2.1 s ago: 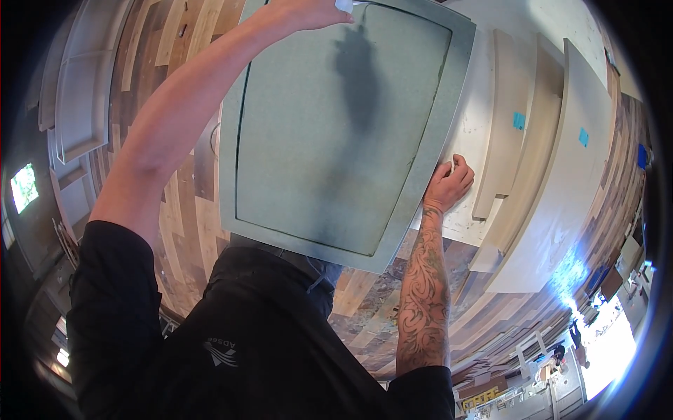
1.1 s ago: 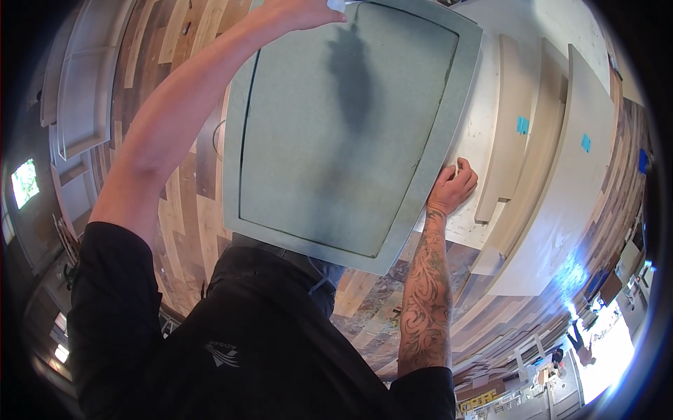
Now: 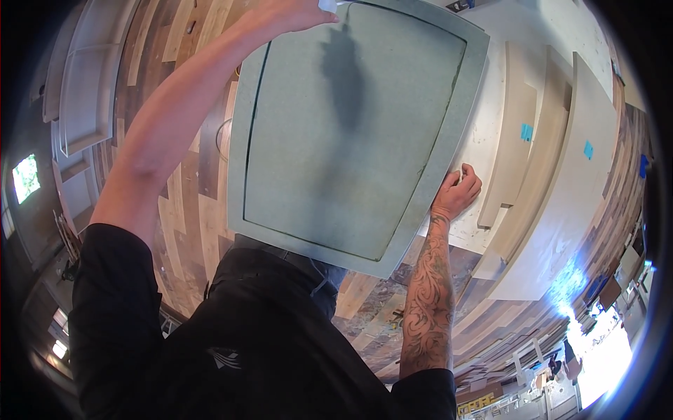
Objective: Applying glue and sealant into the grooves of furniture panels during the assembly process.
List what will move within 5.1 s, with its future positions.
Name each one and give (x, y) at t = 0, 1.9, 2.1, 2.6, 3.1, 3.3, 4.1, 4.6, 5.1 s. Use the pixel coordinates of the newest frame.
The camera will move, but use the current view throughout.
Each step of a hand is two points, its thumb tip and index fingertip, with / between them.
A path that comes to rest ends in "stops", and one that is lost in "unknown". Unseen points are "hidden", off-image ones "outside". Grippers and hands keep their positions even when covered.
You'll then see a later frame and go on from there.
white squeeze glue bottle: (327, 5) (314, 1) (310, 1) (305, 2) (305, 2) (307, 2) (297, 2) stops
left hand: (340, 18)/(313, 5) (326, 15)/(301, 3) (321, 14)/(295, 1) (315, 13)/outside (314, 13)/outside (318, 14)/outside (308, 11)/outside (312, 7)/outside (301, 15)/(285, 6)

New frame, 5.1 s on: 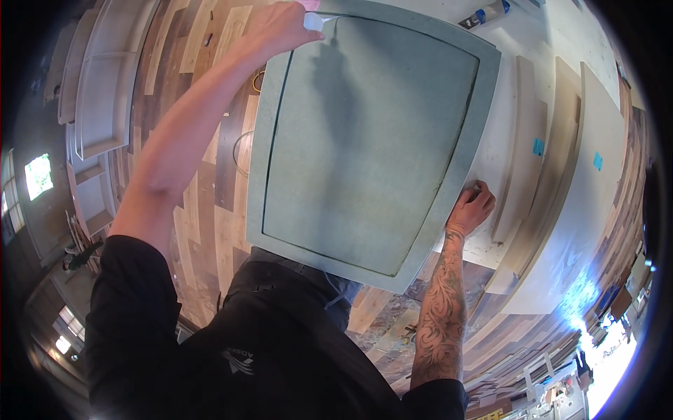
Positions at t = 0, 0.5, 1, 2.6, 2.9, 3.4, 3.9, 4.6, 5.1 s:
white squeeze glue bottle: (312, 21) (310, 67) (357, 120) (358, 37) (363, 36) (359, 39) (358, 40) (370, 43) (375, 44)
left hand: (320, 33)/(304, 24) (320, 54)/(315, 57) (361, 114)/(357, 98) (265, 106)/(269, 113) stops
right hand: (473, 189)/(480, 181) (471, 189)/(478, 181) (442, 163)/(451, 149) (353, 47)/(363, 23) (357, 47)/(367, 23) (351, 49)/(366, 30) (348, 45)/(366, 38) (359, 45)/(378, 41) (364, 47)/(383, 42)

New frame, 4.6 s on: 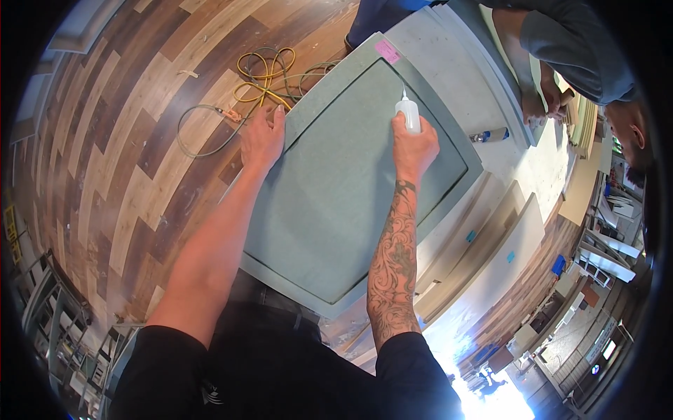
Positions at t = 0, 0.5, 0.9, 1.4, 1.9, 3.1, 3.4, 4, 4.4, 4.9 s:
white squeeze glue bottle: (408, 117) (411, 120) (413, 122) (416, 126) (417, 131) (401, 108) (396, 100) (393, 198) (405, 209) (427, 198)
green cabinet door with one pink label: (344, 178) (344, 178) (344, 178) (344, 178) (344, 178) (344, 178) (344, 178) (344, 178) (343, 149) (303, 94)
left hand: (280, 109)/(270, 110) (280, 108)/(270, 110) (280, 109)/(270, 110) (280, 108)/(270, 109) (281, 108)/(270, 109) (281, 108)/(272, 110) (282, 108)/(272, 109) (282, 106)/(273, 109) (279, 69)/(274, 82) (188, 94)/(192, 99)
right hand: (401, 114)/(412, 118) (403, 118)/(415, 121) (406, 121)/(417, 124) (408, 124)/(419, 128) (411, 128)/(423, 132) (395, 107)/(405, 113) (390, 100)/(401, 106) (389, 194)/(381, 183) (387, 218)/(390, 203) (393, 192)/(419, 195)

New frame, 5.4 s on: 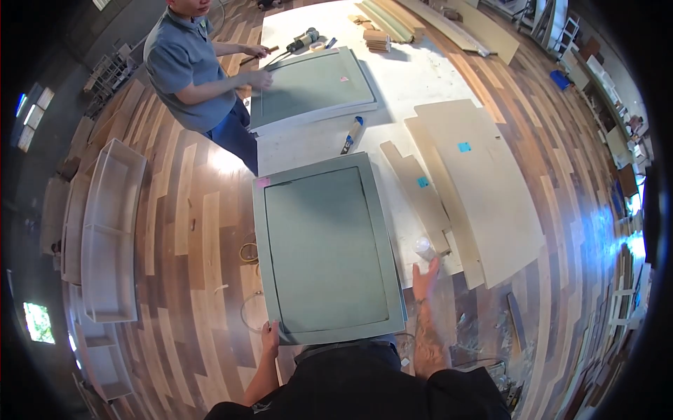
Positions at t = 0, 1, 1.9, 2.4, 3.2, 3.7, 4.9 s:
green cabinet door with one pink label: (326, 255) (330, 241) (320, 169) (292, 20) stops
green cabinet door with two pink labels: hidden hidden (334, 305) (334, 305) (289, 276) (240, 294) (339, 289)
left hand: (274, 319)/(276, 320) (259, 296)/(269, 295) (222, 247)/(233, 241) (234, 261)/(240, 260) (237, 323)/(239, 322) (240, 357)/(214, 318) (290, 336)/(266, 332)
right hand: (413, 265)/(430, 256) (391, 287)/(405, 285) (396, 213)/(396, 225) (381, 168)/(377, 174) (356, 317)/(373, 307) (312, 332)/(311, 315) (406, 312)/(403, 295)

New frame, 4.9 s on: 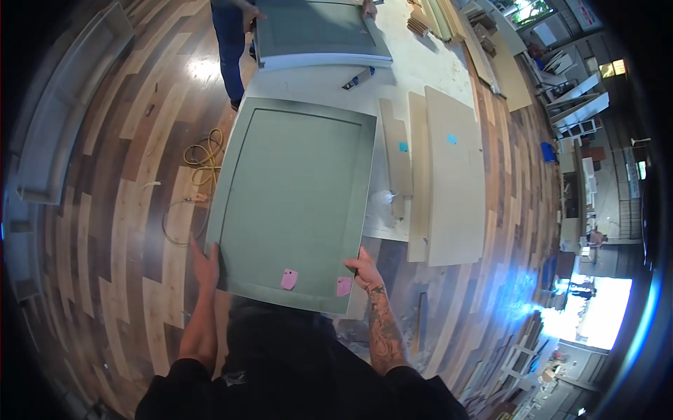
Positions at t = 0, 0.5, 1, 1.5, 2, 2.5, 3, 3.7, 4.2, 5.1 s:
green cabinet door with two pink labels: (294, 199) (298, 192) (295, 192) (292, 166) (293, 141) (281, 130) (298, 131) (312, 147) (295, 156) (295, 151)
left hand: (216, 245)/(191, 233) (229, 243)/(200, 226) (231, 255)/(208, 237) (211, 243)/(193, 227) (208, 208)/(189, 188) (213, 173)/(195, 156) (210, 160)/(203, 147) (216, 163)/(213, 157) (242, 171)/(238, 155) (205, 201)/(206, 193)
right hand: (346, 260)/(346, 242) (349, 250)/(351, 240) (338, 281)/(341, 280) (351, 269)/(349, 266) (361, 227)/(356, 227) (349, 191)/(347, 192) (353, 193)/(367, 195) (360, 160)/(376, 159) (372, 180)/(383, 177) (311, 182)/(321, 168)

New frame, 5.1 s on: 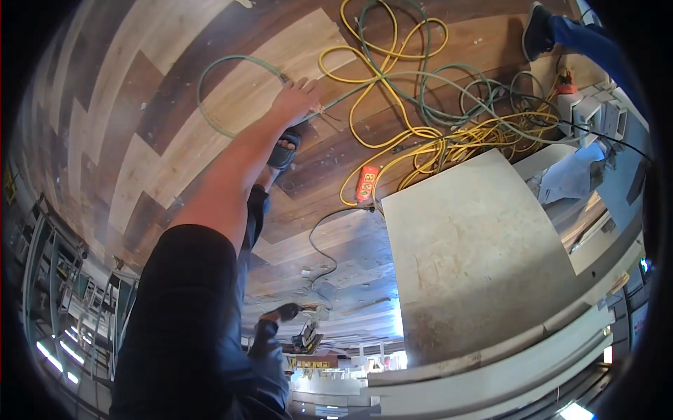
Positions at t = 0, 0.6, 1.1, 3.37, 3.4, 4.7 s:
orange air blow gun with hose: (311, 106) (239, 182) outside outside outside (529, 411)
left hand: (307, 108)/(317, 93) (247, 193)/(252, 184) outside (390, 408)/(427, 407) (393, 411)/(431, 405) outside/(419, 413)
right hand: (449, 353)/(466, 349) (436, 389)/(458, 388) outside outside outside (535, 373)/(524, 365)

